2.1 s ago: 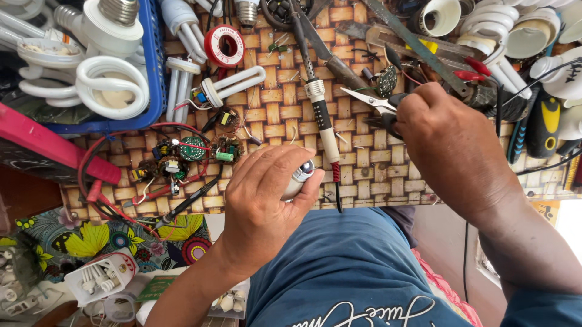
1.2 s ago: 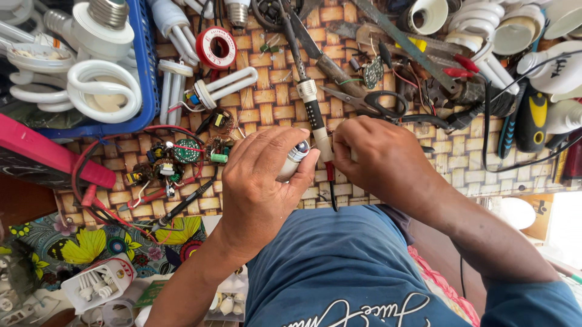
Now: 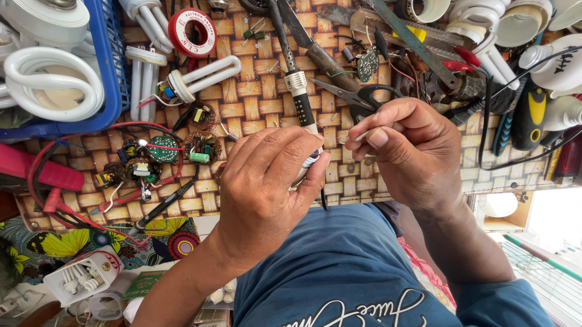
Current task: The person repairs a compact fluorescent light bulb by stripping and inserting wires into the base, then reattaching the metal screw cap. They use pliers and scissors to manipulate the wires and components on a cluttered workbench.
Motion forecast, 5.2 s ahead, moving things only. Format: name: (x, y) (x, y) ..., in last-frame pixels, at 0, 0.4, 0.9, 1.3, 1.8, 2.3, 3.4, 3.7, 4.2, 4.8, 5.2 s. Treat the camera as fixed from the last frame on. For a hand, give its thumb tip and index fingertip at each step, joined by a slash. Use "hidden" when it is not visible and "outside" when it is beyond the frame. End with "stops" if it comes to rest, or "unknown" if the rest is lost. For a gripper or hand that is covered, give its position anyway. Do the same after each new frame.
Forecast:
white spiral fluorescent bulb: (306, 165) (305, 169) (304, 171) (313, 157) (320, 57) (327, 26) (328, 35) stops
short white wire piece: (360, 136) (363, 138) (358, 144) (375, 118) outside outside outside outside outside outside outside
left hand: (324, 150)/(320, 145) (323, 154)/(319, 149) (321, 154)/(317, 150) (337, 139)/(331, 133) (342, 30)/(336, 13) outside (342, 16)/(334, 5) (341, 17)/(333, 4) (342, 17)/(334, 5) (340, 18)/(335, 5) (337, 17)/(332, 5)
right hand: (374, 136)/(377, 125) (377, 137)/(380, 127) (374, 143)/(379, 130) (390, 116)/(395, 103) outside outside outside outside outside outside outside

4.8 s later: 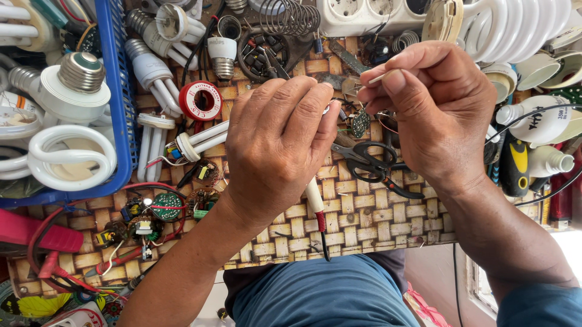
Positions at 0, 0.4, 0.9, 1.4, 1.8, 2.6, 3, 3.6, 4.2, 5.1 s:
white spiral fluorescent bulb: (324, 112) (322, 110) (322, 111) (324, 117) (322, 118) (328, 119) (328, 120) (329, 119) (311, 121) (312, 117)
short white wire piece: (376, 79) (374, 80) (367, 84) (356, 93) (352, 102) (344, 110) (342, 112) (342, 111) (345, 99) (355, 114)
left hand: (334, 98)/(329, 90) (331, 98)/(326, 89) (332, 98)/(327, 89) (335, 102)/(331, 91) (339, 104)/(327, 84) (342, 106)/(331, 94) (340, 107)/(332, 95) (341, 109)/(333, 93) (340, 104)/(329, 86) (359, 122)/(339, 112)
right hand: (390, 74)/(394, 71) (390, 75)/(393, 70) (381, 77)/(385, 75) (365, 89)/(372, 84) (361, 98)/(365, 94) (355, 98)/(359, 102) (350, 98)/(359, 109) (354, 102)/(357, 107) (375, 92)/(374, 82) (362, 110)/(365, 108)

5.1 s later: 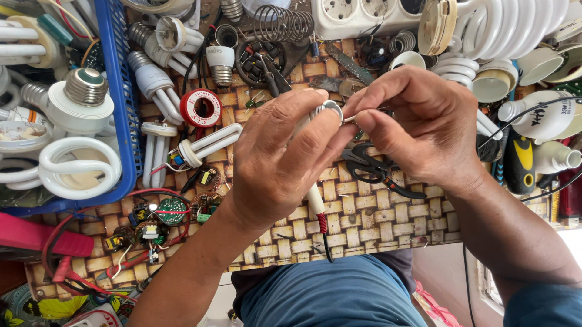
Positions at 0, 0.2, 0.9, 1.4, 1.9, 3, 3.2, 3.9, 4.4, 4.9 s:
white spiral fluorescent bulb: (307, 123) (310, 125) (303, 120) (306, 126) (307, 127) (305, 126) (302, 123) (293, 112) (294, 111) (309, 125)
short white wire piece: (350, 118) (351, 119) (359, 125) (366, 127) (367, 126) (366, 125) (362, 123) (344, 116) (343, 116) (353, 122)
left hand: (354, 125)/(333, 117) (354, 127)/(338, 121) (342, 137)/(339, 129) (351, 144)/(348, 137) (354, 141)/(351, 136) (353, 143)/(351, 133) (349, 141)/(347, 131) (336, 123)/(334, 117) (339, 122)/(334, 119) (346, 121)/(333, 113)
right hand: (357, 114)/(360, 111) (360, 115)/(365, 113) (345, 129)/(351, 121) (360, 127)/(354, 125) (366, 130)/(354, 125) (367, 130)/(350, 125) (368, 131)/(351, 124) (353, 112)/(350, 111) (350, 110)/(351, 112) (347, 114)/(350, 115)

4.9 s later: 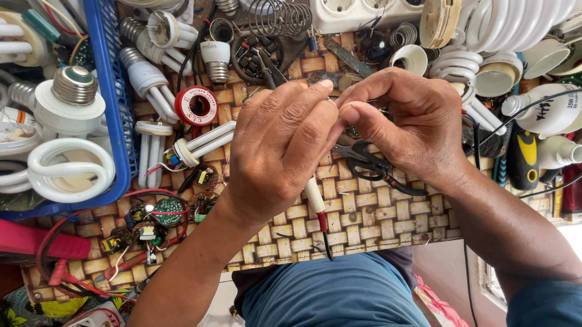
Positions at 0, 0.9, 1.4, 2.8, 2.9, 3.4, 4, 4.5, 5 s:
white spiral fluorescent bulb: (307, 122) (330, 144) (326, 138) (315, 145) (316, 145) (318, 148) (321, 146) (327, 134) (311, 114)
short white wire piece: (353, 118) (370, 130) (363, 113) (319, 85) (320, 86) hidden hidden (335, 92) (345, 88)
black-handled needle-nose pliers: (390, 180) (394, 172) (417, 141) (375, 89) (376, 90) (378, 94) (376, 97) (395, 87) (440, 61)
left hand: (345, 117)/(332, 108) (374, 149)/(356, 114) (371, 144)/(349, 108) (315, 95)/(340, 105) (318, 97)/(340, 106) (321, 98)/(325, 94) (316, 96)/(321, 93) (341, 120)/(334, 74) (351, 122)/(328, 83)
right hand: (347, 109)/(350, 110) (401, 159)/(401, 161) (456, 164)/(432, 144) (366, 99)/(389, 105) (366, 99)/(385, 105) (367, 100)/(402, 114) (367, 100)/(405, 116) (383, 93)/(412, 108) (416, 66)/(433, 88)

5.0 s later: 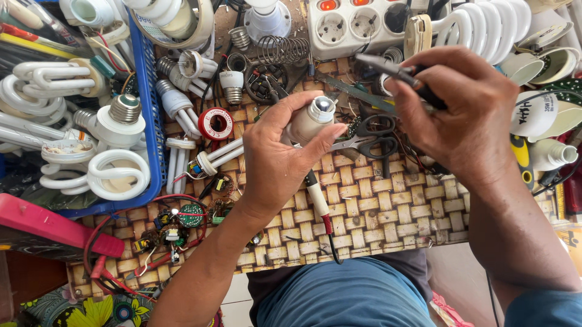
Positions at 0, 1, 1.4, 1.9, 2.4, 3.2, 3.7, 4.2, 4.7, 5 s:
white spiral fluorescent bulb: (307, 124) (293, 116) (292, 122) (304, 122) (306, 121) (308, 126) (309, 122) (318, 124) (295, 119) (298, 119)
short white wire piece: (335, 102) (295, 73) (304, 82) (331, 99) (332, 97) (335, 104) (339, 105) (337, 110) (320, 107) (320, 107)
black-handled needle-nose pliers: (406, 76) (358, 131) stops
silver metal screw cap: (392, 55) (392, 55) (389, 53) (384, 49) (379, 45) (368, 84) (367, 74) (366, 83) (357, 92) (352, 97)
left hand: (341, 129)/(321, 98) (298, 101)/(288, 79) (309, 110)/(297, 91) (337, 125)/(313, 101) (340, 127)/(313, 96) (338, 133)/(317, 106) (339, 130)/(312, 91) (336, 122)/(310, 107) (305, 124)/(307, 104) (304, 121)/(308, 106)
right hand: (391, 81)/(410, 99) (399, 78)/(398, 75) (378, 69)/(385, 89) (370, 75)/(388, 91) (380, 50)/(378, 29) (382, 91)/(351, 76) (384, 79)/(358, 63) (385, 78)/(351, 79) (375, 86)/(346, 87) (370, 93)/(345, 89)

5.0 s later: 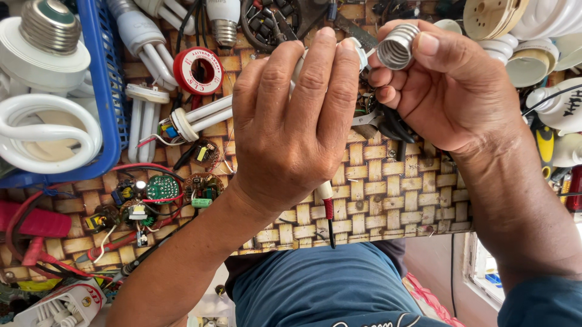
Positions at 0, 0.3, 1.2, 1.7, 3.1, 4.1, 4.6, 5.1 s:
white spiral fluorescent bulb: (332, 68) (330, 67) (303, 75) (304, 76) (303, 80) (346, 87) (338, 87) (351, 96)
silver metal screw cap: (397, 47) (395, 48) (394, 47) (396, 46) (396, 47) (382, 54) (377, 54) (390, 57)
left hand: (343, 71)/(348, 49) (344, 68)/(347, 47) (357, 86)/(346, 52) (358, 84)/(345, 51) (354, 85)/(344, 57) (374, 84)/(347, 50) (382, 108)/(349, 50) (394, 119)/(366, 58)
right hand: (425, 43)/(384, 35) (420, 48)/(381, 35) (419, 47)/(375, 34) (421, 44)/(379, 33) (417, 45)/(382, 30) (388, 66)/(375, 36) (378, 70)/(373, 28) (399, 70)/(378, 28)

